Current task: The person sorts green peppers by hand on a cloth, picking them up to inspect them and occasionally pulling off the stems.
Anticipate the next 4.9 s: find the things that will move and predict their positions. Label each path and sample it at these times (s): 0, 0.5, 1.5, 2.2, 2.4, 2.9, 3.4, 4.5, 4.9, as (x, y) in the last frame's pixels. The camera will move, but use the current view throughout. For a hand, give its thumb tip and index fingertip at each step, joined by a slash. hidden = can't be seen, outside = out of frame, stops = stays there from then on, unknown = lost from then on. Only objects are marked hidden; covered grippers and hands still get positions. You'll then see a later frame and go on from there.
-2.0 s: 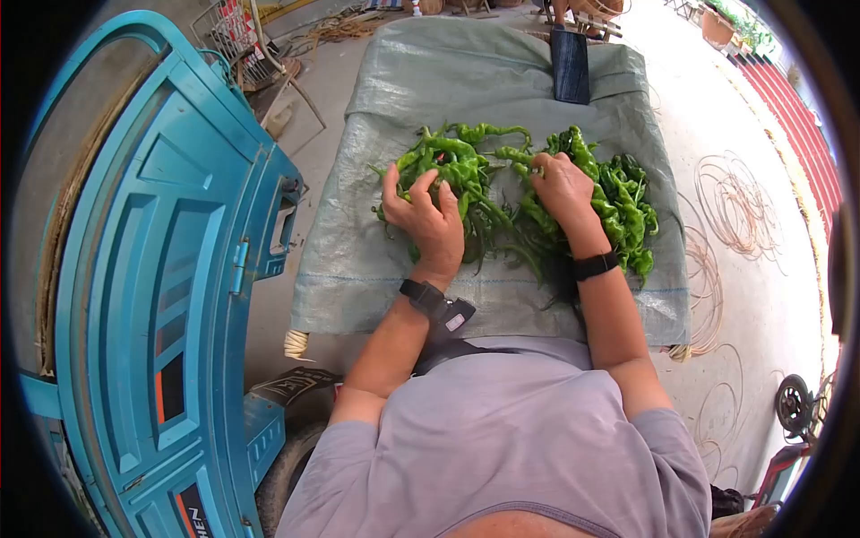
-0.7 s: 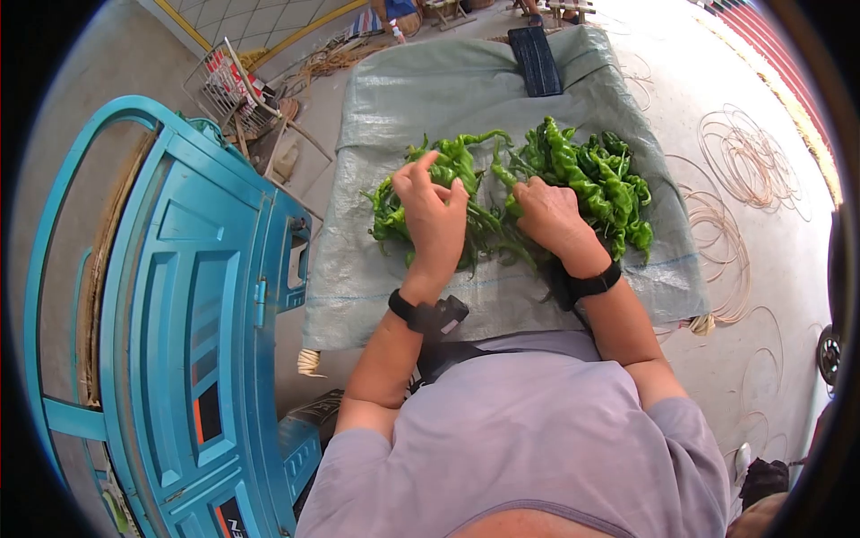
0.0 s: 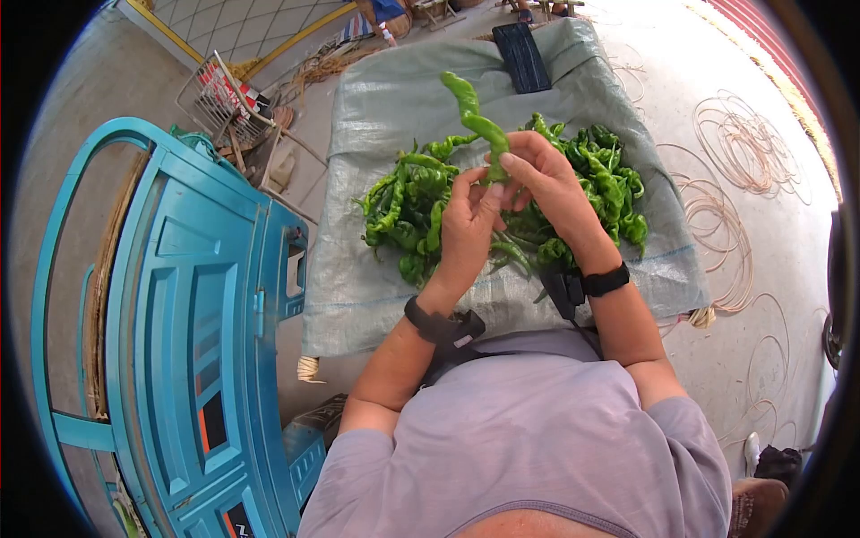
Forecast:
long twisted light green pepper: (477, 122) (436, 151) (443, 157) hidden hidden hidden hidden hidden hidden
slim dark green pepper: hidden hidden hidden (511, 177) (510, 165) (487, 180) (500, 162) hidden hidden
plump light green pepper: hidden hidden hidden hidden hidden hidden hidden (484, 172) (466, 177)
left hand: (497, 186)/(489, 173) (439, 174)/(434, 165) (493, 200)/(477, 171) (475, 182)/(478, 160) (491, 180)/(494, 166) (478, 185)/(482, 157) (480, 192)/(483, 173) (492, 194)/(484, 155) (481, 182)/(448, 146)
right hand: (505, 157)/(498, 148) (516, 178)/(517, 162) (492, 173)/(483, 162) (542, 195)/(536, 185) (536, 198)/(532, 194) (495, 185)/(506, 182) (522, 198)/(515, 187) (492, 180)/(494, 158) (540, 140)/(539, 125)

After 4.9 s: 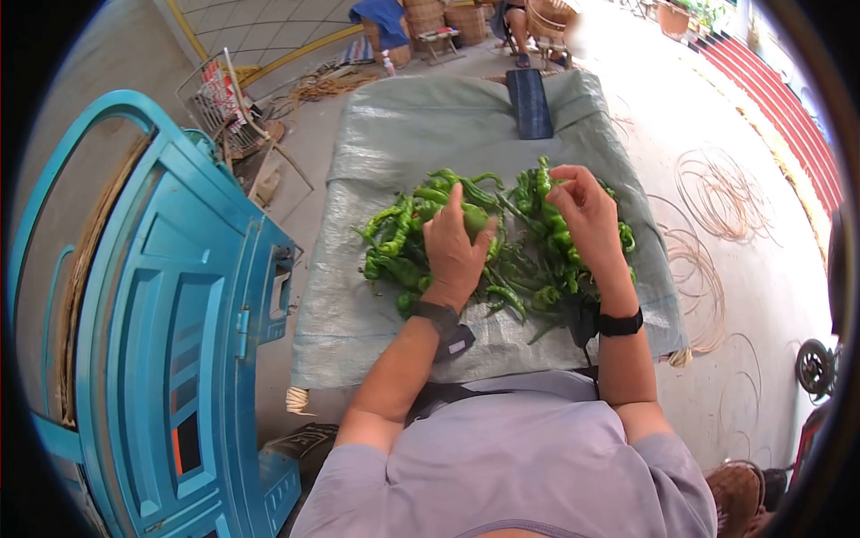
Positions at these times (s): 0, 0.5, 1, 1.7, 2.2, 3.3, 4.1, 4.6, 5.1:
tapered light green pepper: hidden hidden hidden (527, 183) (481, 216) hidden hidden hidden hidden
short dark green pepper: hidden hidden hidden hidden hidden hidden (492, 220) (496, 221) (461, 213)
crinkled light green pepper: hidden hidden hidden hidden hidden (538, 238) (539, 201) hidden hidden
left hand: (489, 225)/(463, 187) (478, 223)/(471, 200) (485, 230)/(483, 197) (453, 229)/(467, 201) (485, 236)/(479, 192) (482, 231)/(478, 211) (499, 234)/(482, 214) (500, 236)/(489, 214) (471, 219)/(463, 206)
right hand: (554, 192)/(554, 178) (525, 220)/(519, 217) (524, 210)/(520, 204) (530, 217)/(532, 206) (494, 241)/(497, 243) (550, 253)/(543, 223) (537, 211)/(548, 195) (494, 236)/(499, 213) (502, 234)/(505, 213)

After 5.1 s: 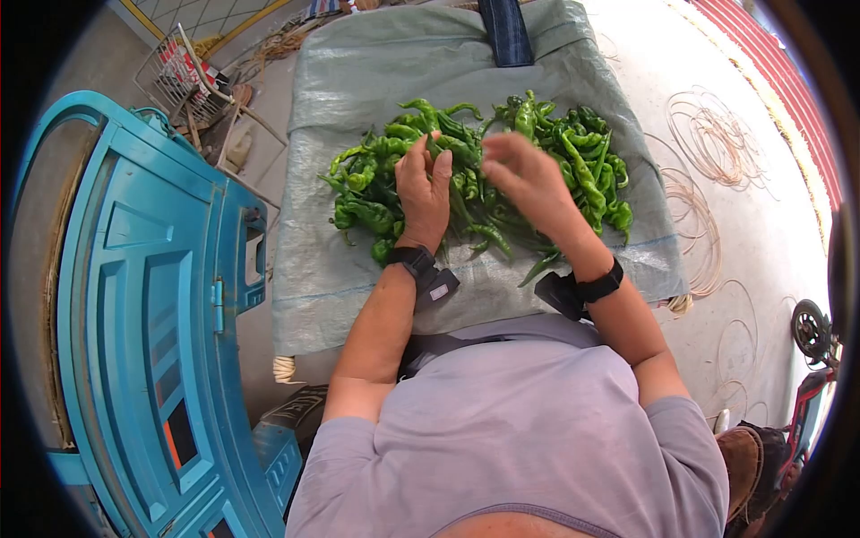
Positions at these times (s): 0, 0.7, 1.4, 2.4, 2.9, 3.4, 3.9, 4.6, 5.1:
large long light green pepper: (525, 122) (522, 145) (471, 128) (438, 144) (451, 155) (451, 155) hidden hidden hidden
thick wrinkled green pepper: hidden hidden hidden hidden (464, 124) (492, 157) hidden hidden hidden
short wrinkled green pepper: hidden hidden hidden hidden hidden (513, 194) (474, 162) (492, 165) (492, 165)
broad bumpy green pepper: hidden hidden hidden hidden hidden hidden hidden (526, 145) (450, 166)
left hand: (444, 152)/(435, 139) (447, 154)/(434, 138) (471, 170)/(454, 128) (454, 158)/(451, 144) (450, 159)/(436, 134) (458, 164)/(456, 142) (473, 172)/(465, 140) (430, 173)/(446, 125) (423, 168)/(434, 130)
right hand: (481, 166)/(483, 143) (521, 188)/(531, 156) (498, 188)/(493, 151) (504, 172)/(503, 169) (502, 153)/(502, 128) (504, 205)/(505, 182) (500, 186)/(491, 173) (543, 142)/(543, 135) (537, 164)/(536, 149)

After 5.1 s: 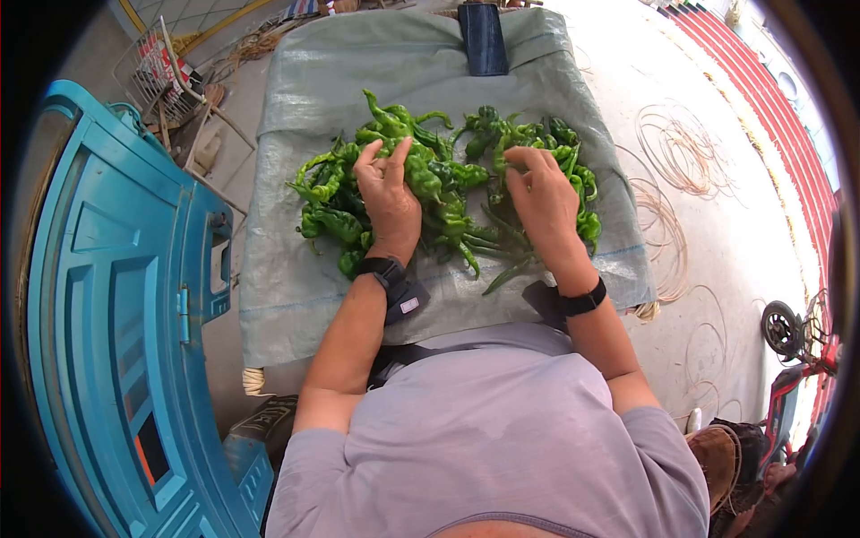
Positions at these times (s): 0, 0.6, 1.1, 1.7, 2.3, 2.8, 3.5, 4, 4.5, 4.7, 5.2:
broad pointed green pepper: hidden (521, 166) (489, 138) hidden hidden hidden hidden hidden hidden hidden hidden
small light green pepper: hidden hidden hidden (511, 132) (501, 118) (425, 184) (421, 174) (414, 182) (428, 177) (425, 170) hidden
smooth green pepper: hidden hidden hidden hidden hidden (473, 145) (449, 143) (434, 146) hidden hidden hidden
small dark green pepper: hidden hidden hidden hidden hidden (488, 109) (488, 109) (487, 113) (470, 125) (462, 116) hidden
left hand: (393, 176)/(406, 138) (413, 170)/(399, 138) (444, 184)/(424, 139) (413, 184)/(433, 140) (433, 180)/(428, 138) (413, 177)/(416, 141) (435, 177)/(416, 137) (431, 169)/(408, 155) (439, 178)/(426, 150) (433, 180)/(418, 140) (433, 161)/(452, 113)
right hand: (509, 175)/(507, 160) (519, 199)/(533, 179) (522, 151)/(517, 165) (511, 166)/(501, 149) (506, 142)/(502, 114) (483, 150)/(466, 126) (457, 158)/(447, 128) (489, 119)/(491, 95) (476, 141)/(468, 119) (464, 131)/(459, 105) (465, 160)/(466, 123)

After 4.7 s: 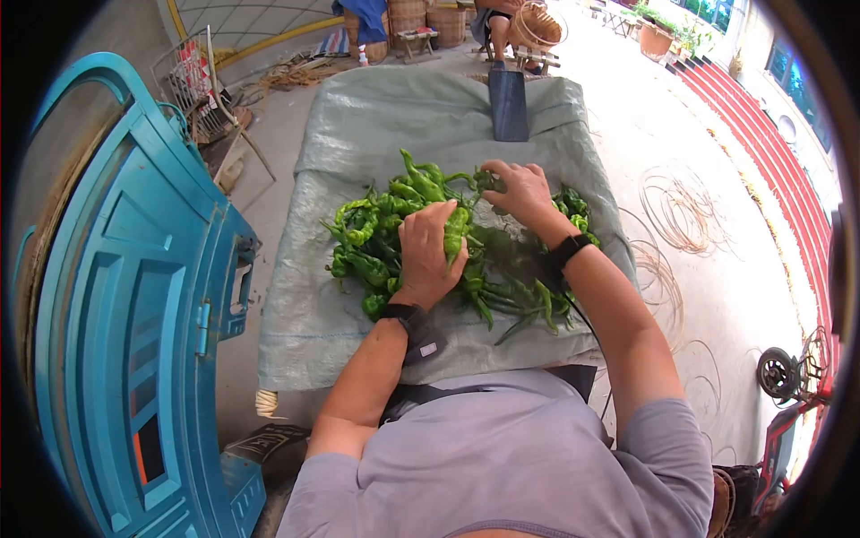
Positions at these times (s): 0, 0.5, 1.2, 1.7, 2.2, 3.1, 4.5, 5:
crooked dark green pepper: hidden hidden (541, 194) (518, 218) hidden hidden hidden hidden
bent green pepper: hidden hidden hidden hidden hidden (523, 242) (507, 225) hidden
long wavy light green pepper: hidden hidden hidden hidden hidden hidden (547, 298) (533, 265)
left hand: (461, 238)/(453, 202) (465, 222)/(487, 182) (506, 260)/(517, 239) (524, 301)/(532, 272) (513, 250)/(523, 216) (477, 219)/(489, 198) (486, 216)/(490, 190) (522, 262)/(537, 241)
right hand: (488, 194)/(486, 169) (492, 223)/(495, 190) (539, 200)/(543, 182) (566, 232)/(562, 215) (546, 269)/(544, 257) (527, 269)/(524, 246) (530, 241)/(529, 220) (537, 281)/(536, 261)

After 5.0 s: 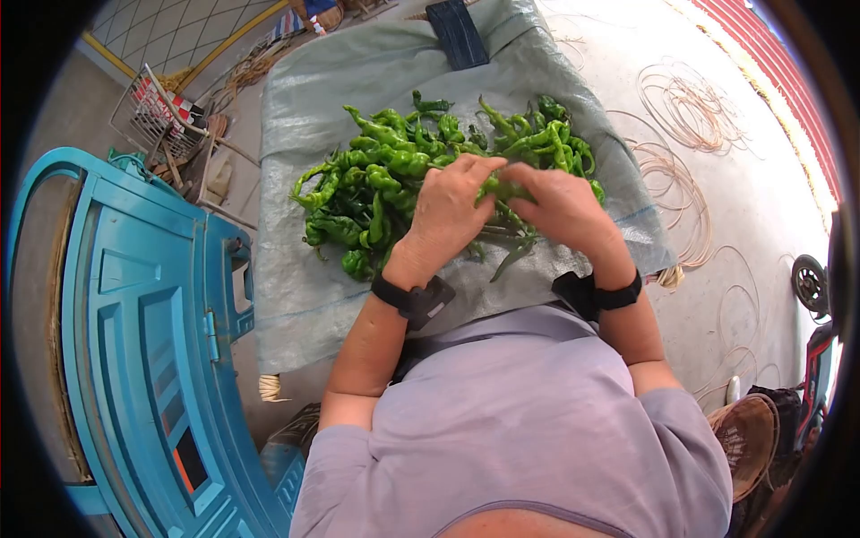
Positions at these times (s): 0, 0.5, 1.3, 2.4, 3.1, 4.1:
long wavy light green pepper: (500, 187) (429, 101) hidden hidden hidden hidden
narrow dull green pepper: hidden hidden (509, 205) (504, 162) (489, 164) hidden
thin straight green pepper: hidden hidden hidden (519, 121) (516, 141) (484, 164)
left hand: (492, 186)/(502, 158) (440, 140)/(410, 122) (460, 171)/(460, 155) (490, 181)/(483, 166) (494, 191)/(491, 162) (494, 220)/(494, 207)
right hand: (516, 204)/(512, 182) (514, 181)/(516, 161) (506, 218)/(495, 194) (536, 135)/(522, 118) (530, 141)/(513, 126) (507, 227)/(507, 214)

